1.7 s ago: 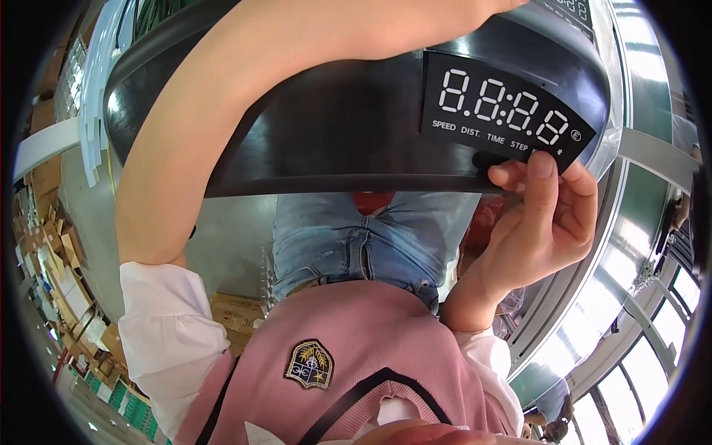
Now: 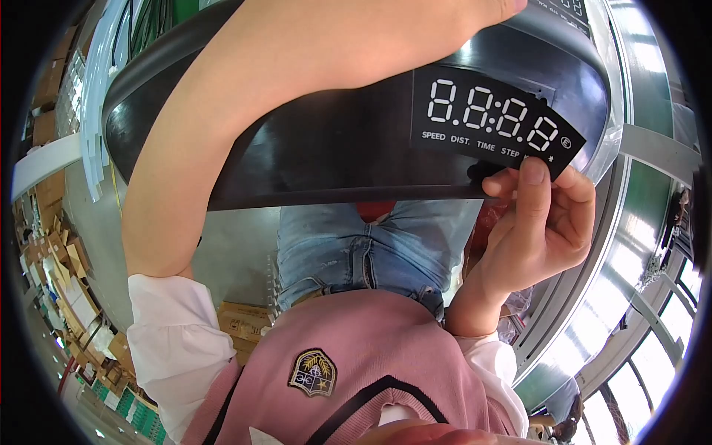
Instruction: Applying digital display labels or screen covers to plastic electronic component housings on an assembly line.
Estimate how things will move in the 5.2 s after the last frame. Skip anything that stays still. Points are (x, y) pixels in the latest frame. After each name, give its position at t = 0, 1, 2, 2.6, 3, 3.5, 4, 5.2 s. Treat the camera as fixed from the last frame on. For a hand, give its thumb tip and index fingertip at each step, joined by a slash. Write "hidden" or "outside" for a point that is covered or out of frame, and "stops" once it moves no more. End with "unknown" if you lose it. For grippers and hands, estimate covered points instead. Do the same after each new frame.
black plastic console housing: (350, 117) (350, 121) (389, 119) (432, 112) (429, 111) (430, 116) hidden (629, 356)
black digital display label: (494, 120) (492, 120) (486, 123) (493, 123) (487, 120) (488, 120) (476, 115) (586, 410)
left hand: outside outside (509, 123)/outside (477, 126)/outside (466, 125)/outside (470, 126)/outside (492, 100)/outside outside
right hand: (536, 163)/(547, 156) (531, 159)/(545, 160) (522, 153)/(537, 157) (538, 147)/(552, 171) (532, 134)/(543, 159) (530, 130)/(544, 159) (545, 125)/(574, 153) outside

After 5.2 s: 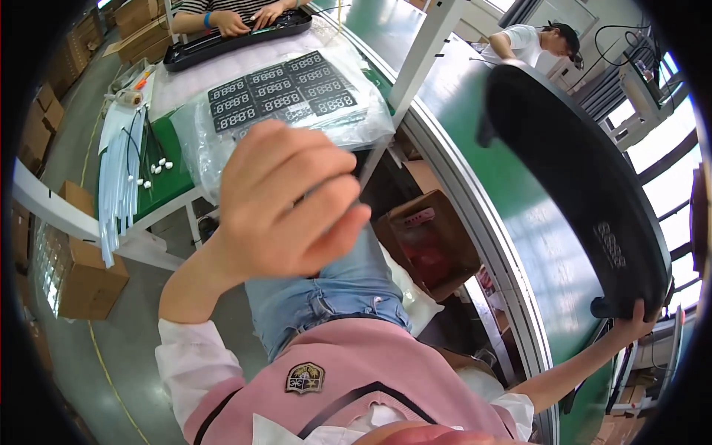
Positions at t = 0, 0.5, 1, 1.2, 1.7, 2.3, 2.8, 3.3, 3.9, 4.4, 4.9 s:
black plastic console housing: (584, 184) (505, 143) (486, 60) (486, 60) (486, 60) (486, 60) (486, 60) (486, 60) (486, 60) hidden hidden
black plastic console housing: hidden hidden hidden hidden (568, 291) (587, 337) (584, 251) (414, 193) (248, 139) (249, 146) (244, 142)
black digital display label: (333, 105) (333, 105) (333, 105) (328, 96) (385, 85) hidden hidden hidden (331, 53) (309, 45) (281, 60)
left hand: (360, 201)/(348, 184) (228, 169)/(221, 168) (317, 112)/(298, 83) (316, 118)/(303, 96) (317, 127)/(303, 94) (295, 98)/(289, 87) (402, 133)/(400, 93) (269, 183)/(235, 97) (189, 137)/(167, 123) (302, 103)/(285, 94) (276, 75)/(281, 75)
right hand: (643, 307)/(658, 287) (487, 142)/(488, 129) (326, 102)/(310, 79) (325, 107)/(310, 89) (404, 77)/(405, 73) (567, 337)/(590, 339) (593, 298)/(635, 303) (604, 254)/(620, 222) (327, 83)/(347, 54) (327, 73)/(335, 50) (334, 74)/(327, 60)

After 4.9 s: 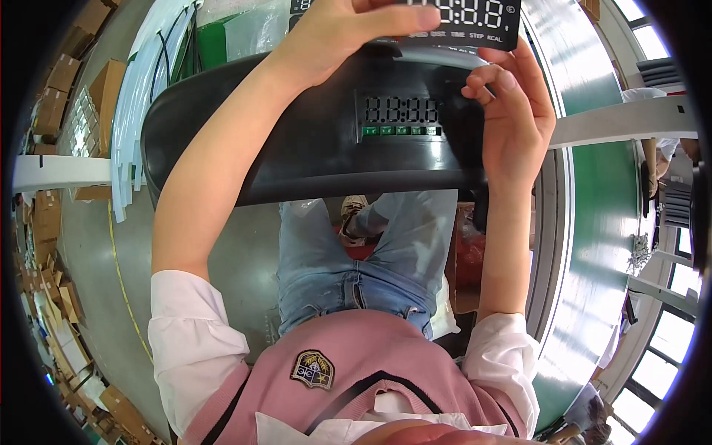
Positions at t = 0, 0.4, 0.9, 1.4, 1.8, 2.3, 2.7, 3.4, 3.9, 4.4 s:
black plastic console housing: (323, 128) (323, 132) (320, 130) (324, 135) (325, 142) (327, 143) (329, 138) (339, 138) (340, 139) (352, 136)
black digital display label: (462, 19) (460, 57) (432, 113) (419, 125) (422, 126) (421, 126) (420, 129) (411, 130) (397, 132) (397, 130)
left hand: (415, 19)/(421, 20) (436, 60)/(444, 53) outside outside outside outside outside outside outside (363, 112)/(356, 57)
right hand: (516, 71)/(509, 38) (505, 76)/(495, 66) (472, 109)/(473, 104) (457, 123)/(464, 120) (458, 124)/(466, 125) (457, 124)/(466, 126) (457, 126)/(467, 131) (452, 126)/(462, 132) (448, 111)/(479, 116) (436, 138)/(482, 114)

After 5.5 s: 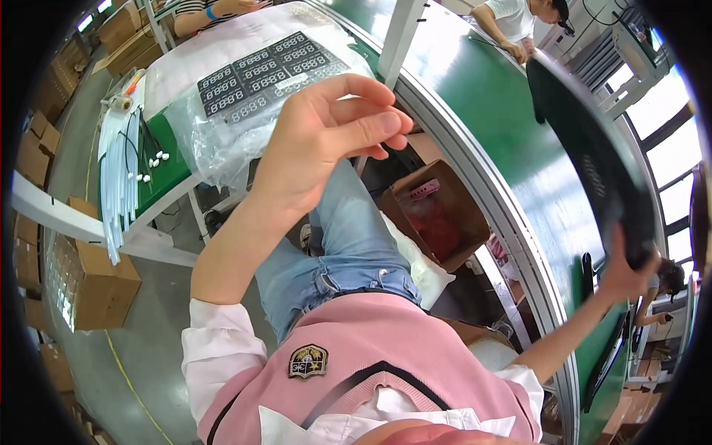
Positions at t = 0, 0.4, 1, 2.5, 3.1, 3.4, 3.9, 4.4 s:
black plastic console housing: (595, 156) (511, 113) hidden hidden hidden hidden hidden hidden
black plastic console housing: (587, 287) (587, 287) (600, 260) (247, 137) (251, 138) (249, 142) stops
left hand: (395, 120)/(393, 103) (374, 137)/(373, 126) (413, 156)/(411, 149) (223, 143)/(191, 116) (307, 81)/(279, 69) (304, 81)/(270, 66) (307, 84)/(277, 68) (305, 84)/(267, 65)
right hand: (624, 223)/(649, 236) (497, 130)/(505, 113) (579, 301)/(593, 297) (351, 104)/(366, 96) (289, 61)/(273, 37) (290, 64)/(271, 43) (288, 63)/(268, 46) (295, 63)/(285, 48)

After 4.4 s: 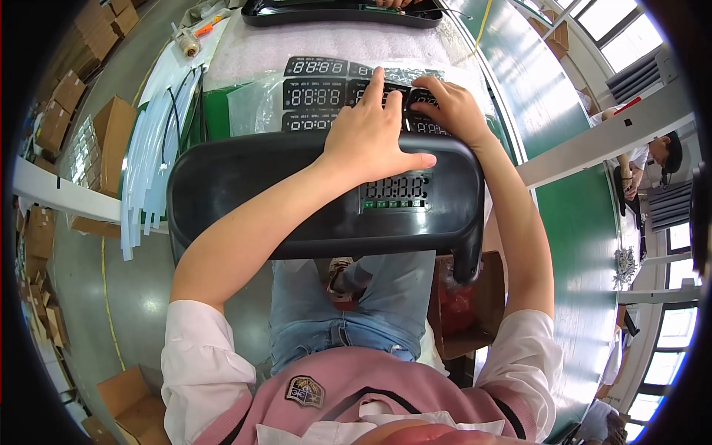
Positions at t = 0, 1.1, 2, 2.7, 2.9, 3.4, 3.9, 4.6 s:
black plastic console housing: (327, 197) (322, 206) (335, 199) (345, 203) (343, 202) (347, 197) (366, 192) (363, 209)
black digital display label: (427, 100) (428, 149) (414, 196) (420, 199) (418, 200) (411, 203) (399, 203) (399, 201)
left hand: (425, 159)/(387, 99) (418, 143)/(403, 143) (417, 98)/(403, 126) (418, 105)/(405, 129) (416, 103)/(405, 128) (418, 101)/(409, 128) (419, 109)/(433, 126) (371, 183)/(354, 122)
right hand: (419, 107)/(416, 81) (466, 148)/(468, 134) (443, 193)/(448, 191) (448, 197)/(454, 198) (447, 197)/(454, 197) (441, 199)/(448, 200) (432, 194)/(444, 192) (453, 175)/(507, 149)

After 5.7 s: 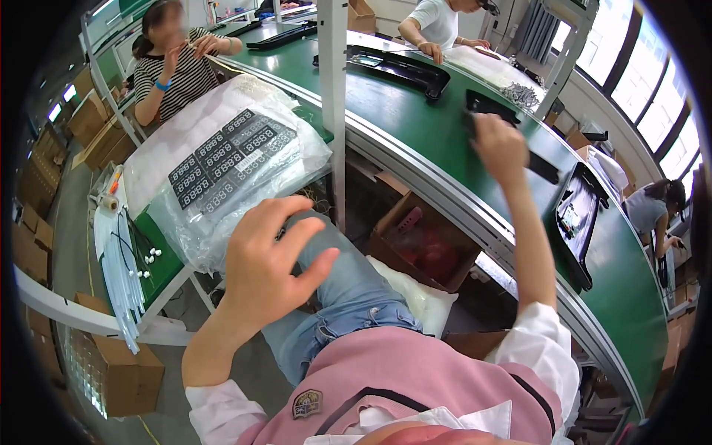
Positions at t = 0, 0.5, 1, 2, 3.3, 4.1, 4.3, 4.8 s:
black plastic console housing: (498, 125) (470, 70) (470, 70) (470, 70) hidden hidden hidden hidden
black plastic console housing: (578, 220) (578, 220) (570, 195) (220, 221) (225, 227) (203, 202) (206, 210) (215, 214)
black digital display label: hidden hidden hidden (252, 140) (241, 140) (219, 159) (252, 145) (255, 167)
left hand: (326, 251)/(318, 229) (306, 230)/(304, 217) (344, 211)/(342, 200) (148, 265)/(130, 264) (231, 165)/(210, 167) (223, 169)/(223, 175) (219, 148)/(221, 161) (234, 161)/(224, 174)
right hand: (478, 141)/(480, 116) (517, 185)/(533, 171) (556, 220)/(571, 233) (278, 184)/(292, 131) (254, 142)/(242, 136) (249, 142)/(250, 139) (278, 132)/(278, 133) (279, 151)/(283, 151)

